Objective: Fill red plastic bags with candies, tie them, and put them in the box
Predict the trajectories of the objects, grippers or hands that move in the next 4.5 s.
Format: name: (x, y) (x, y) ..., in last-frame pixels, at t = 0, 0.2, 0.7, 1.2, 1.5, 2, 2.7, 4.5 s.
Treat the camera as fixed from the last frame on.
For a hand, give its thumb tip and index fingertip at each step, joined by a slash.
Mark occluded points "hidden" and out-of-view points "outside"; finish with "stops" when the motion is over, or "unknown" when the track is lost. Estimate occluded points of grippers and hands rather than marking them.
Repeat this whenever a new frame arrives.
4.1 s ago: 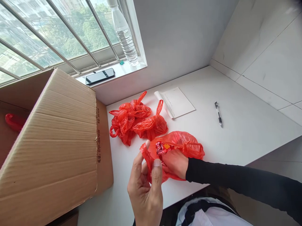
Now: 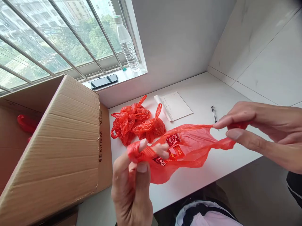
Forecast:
red plastic bag of candies: (178, 151) (185, 154) (174, 157) (168, 157) (169, 158) (168, 153) (167, 149) (173, 157)
left hand: (139, 159)/(140, 144) (184, 150)/(178, 134) (161, 132)/(164, 133) (159, 145)/(162, 141) (149, 146)/(156, 133) (146, 173)/(151, 169) (151, 156)/(149, 150) (171, 168)/(168, 151)
right hand: (229, 133)/(221, 129) (197, 148)/(182, 148) (170, 131)/(168, 134) (161, 131)/(155, 136) (160, 141)/(154, 142) (183, 129)/(184, 132) (178, 126)/(175, 132) unknown

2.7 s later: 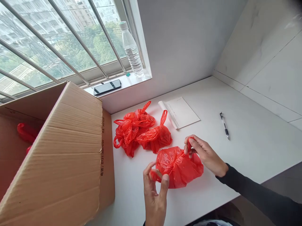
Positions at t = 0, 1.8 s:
red plastic bag of candies: (178, 167) (184, 174)
left hand: (161, 175)/(157, 167) (183, 187)/(179, 167)

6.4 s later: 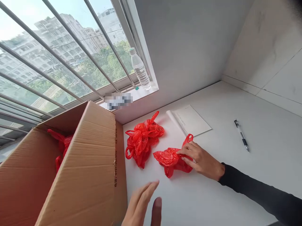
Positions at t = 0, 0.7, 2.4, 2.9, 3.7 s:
red plastic bag of candies: (173, 160) (191, 176) (183, 182) (180, 183) (180, 181)
left hand: (156, 191)/(156, 177) (181, 179)/(179, 166) (169, 179)/(157, 173) (161, 187)/(168, 180) (171, 183)/(167, 170)
right hand: (185, 158)/(178, 156) (199, 168)/(194, 158) (195, 172)/(185, 167) (190, 172)/(191, 177) (181, 171)/(181, 171)

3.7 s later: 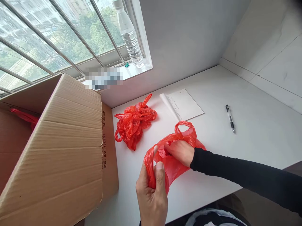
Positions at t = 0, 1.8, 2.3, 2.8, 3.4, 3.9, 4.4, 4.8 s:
red plastic bag of candies: (170, 159) (166, 157) (170, 158) (171, 163) (171, 165) (174, 162) (177, 162) (178, 161)

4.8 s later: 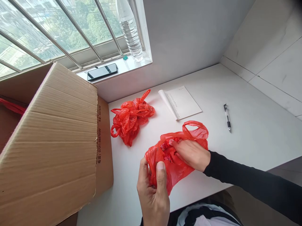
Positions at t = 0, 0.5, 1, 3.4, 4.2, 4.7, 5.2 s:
red plastic bag of candies: (173, 158) (174, 157) (175, 156) (176, 157) (180, 161) (182, 157) (183, 159)
left hand: (161, 160)/(163, 156) (164, 159)/(164, 153) (164, 158)/(165, 152) (163, 159)/(163, 154) (167, 160)/(166, 154) (172, 159)/(172, 154) (170, 159)/(171, 155)

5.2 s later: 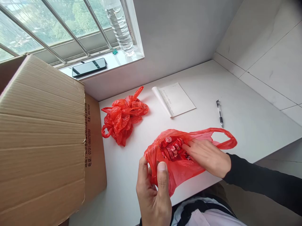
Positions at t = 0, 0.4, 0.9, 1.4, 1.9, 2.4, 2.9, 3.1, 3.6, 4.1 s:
red plastic bag of candies: (177, 158) (177, 157) (175, 156) (180, 164) hidden (174, 222) (183, 214) (179, 196) (172, 179) (167, 172)
left hand: (162, 160)/(163, 156) (163, 162)/(165, 157) (159, 169)/(152, 161) unknown
right hand: (194, 152)/(184, 150) (190, 150)/(185, 150) (196, 150)/(185, 147) (240, 143)/(226, 127) unknown

